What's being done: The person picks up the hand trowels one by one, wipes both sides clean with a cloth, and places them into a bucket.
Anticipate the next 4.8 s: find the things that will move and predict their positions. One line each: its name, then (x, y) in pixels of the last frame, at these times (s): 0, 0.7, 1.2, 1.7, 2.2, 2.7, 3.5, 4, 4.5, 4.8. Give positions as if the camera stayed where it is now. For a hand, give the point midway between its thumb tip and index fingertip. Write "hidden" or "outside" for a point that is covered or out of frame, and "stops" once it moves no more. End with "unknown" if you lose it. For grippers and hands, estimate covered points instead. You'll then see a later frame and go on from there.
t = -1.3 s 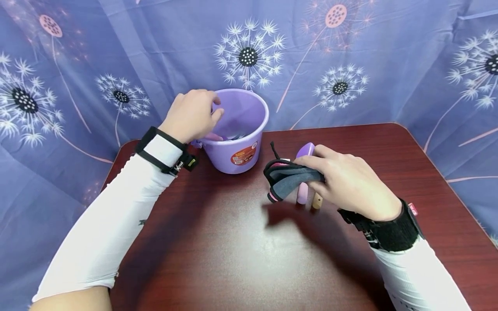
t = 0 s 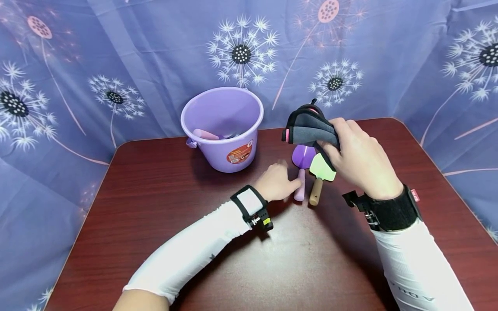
gray and pink cloth: (311, 128) (311, 129) (311, 129) (312, 124) (306, 130) (290, 152) (281, 155) (292, 142) (302, 129) (305, 125)
purple trowel with pink handle: (302, 169) (301, 168) (291, 153) (284, 142) (259, 141) (239, 150) (235, 162) (234, 157) (234, 147) (231, 145)
left hand: (297, 175) (304, 183) (291, 168) (282, 160) (257, 159) (236, 163) (231, 174) (229, 167) (229, 162) (229, 160)
right hand: (328, 136) (327, 136) (326, 135) (328, 129) (325, 130) (307, 146) (298, 145) (311, 133) (324, 125) (327, 126)

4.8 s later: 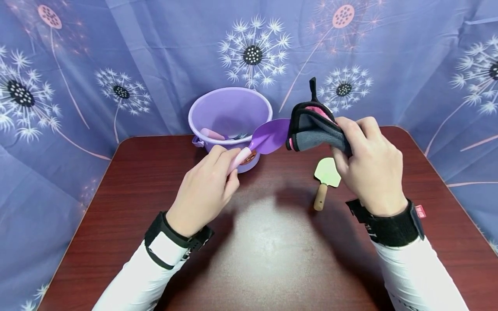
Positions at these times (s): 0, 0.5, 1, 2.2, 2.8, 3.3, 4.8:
gray and pink cloth: (317, 130) (303, 137) (306, 135) (286, 158) (301, 148) (310, 143) (295, 153)
purple trowel with pink handle: (253, 147) (256, 146) (252, 146) (256, 149) (252, 146) (254, 148) (266, 163)
left hand: (240, 162) (242, 165) (239, 163) (243, 166) (241, 165) (241, 167) (254, 177)
right hand: (340, 131) (328, 136) (330, 133) (304, 149) (320, 139) (328, 134) (309, 145)

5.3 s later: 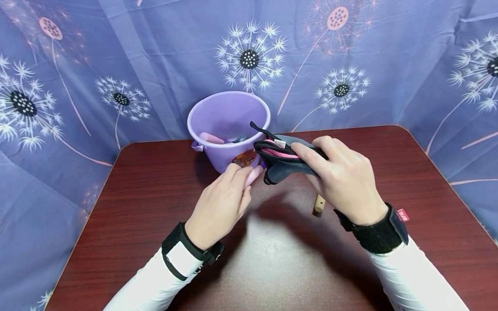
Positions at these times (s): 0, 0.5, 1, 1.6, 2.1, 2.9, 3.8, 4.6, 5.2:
gray and pink cloth: (286, 159) (288, 156) (302, 144) (311, 129) (300, 134) (286, 151) (290, 155) (302, 146) (308, 141)
purple trowel with pink handle: (262, 165) (261, 161) (262, 162) (265, 165) (256, 156) (252, 151) (260, 161) (259, 159) (256, 156)
left hand: (252, 180) (250, 177) (251, 178) (255, 179) (248, 172) (245, 169) (249, 178) (246, 177) (245, 173)
right hand: (299, 151) (302, 150) (317, 137) (331, 127) (316, 136) (300, 154) (302, 152) (320, 147) (324, 143)

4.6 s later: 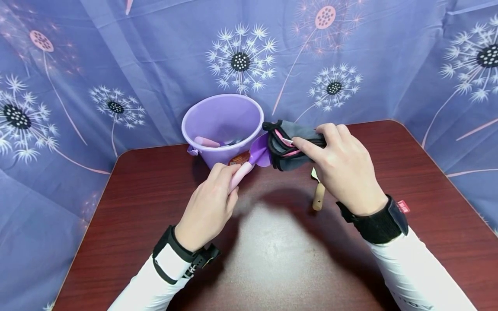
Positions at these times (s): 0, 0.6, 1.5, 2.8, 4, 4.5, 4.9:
gray and pink cloth: (294, 145) (299, 140) (282, 155) (273, 168) (300, 140) (306, 134) (309, 133)
purple trowel with pink handle: (252, 161) (249, 157) (244, 152) (245, 152) (254, 161) (253, 156) (252, 154)
right hand: (312, 145) (316, 142) (294, 158) (287, 164) (319, 136) (321, 131) (323, 132)

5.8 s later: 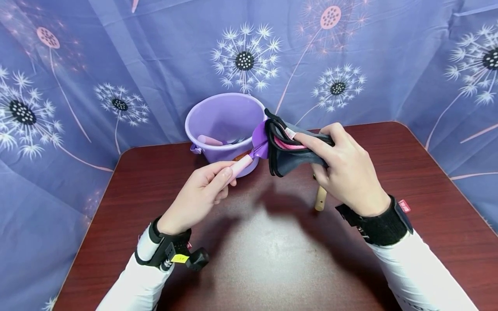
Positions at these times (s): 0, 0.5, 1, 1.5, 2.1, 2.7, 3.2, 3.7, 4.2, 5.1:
gray and pink cloth: (295, 148) (289, 152) (286, 157) (292, 152) (303, 141) (304, 140) (295, 147) (287, 159) (282, 164) (291, 158)
left hand: (239, 176) (237, 176) (237, 171) (237, 172) (237, 172) (237, 171) (241, 163) (241, 163) (236, 167) (235, 171)
right hand: (311, 146) (307, 150) (306, 155) (309, 148) (318, 139) (319, 139) (312, 146) (303, 155) (297, 159) (306, 154)

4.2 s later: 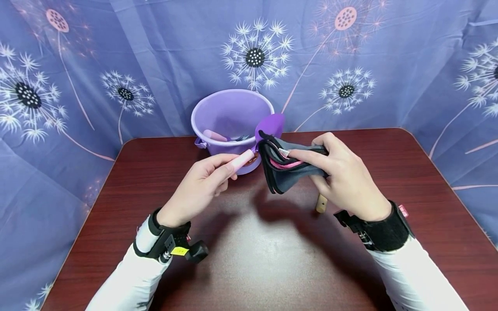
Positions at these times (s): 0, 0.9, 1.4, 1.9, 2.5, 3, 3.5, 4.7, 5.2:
gray and pink cloth: (290, 164) (299, 158) (311, 149) (310, 147) (304, 154) (297, 164) (289, 171) (305, 152) (312, 145)
purple trowel with pink handle: (255, 149) (257, 151) (260, 155) (263, 159) stops
left hand: (244, 164) (242, 168) (245, 171) (250, 170) stops
right hand: (306, 160) (315, 155) (324, 146) (325, 145) (321, 151) (311, 158) (304, 165) (321, 147) (327, 142)

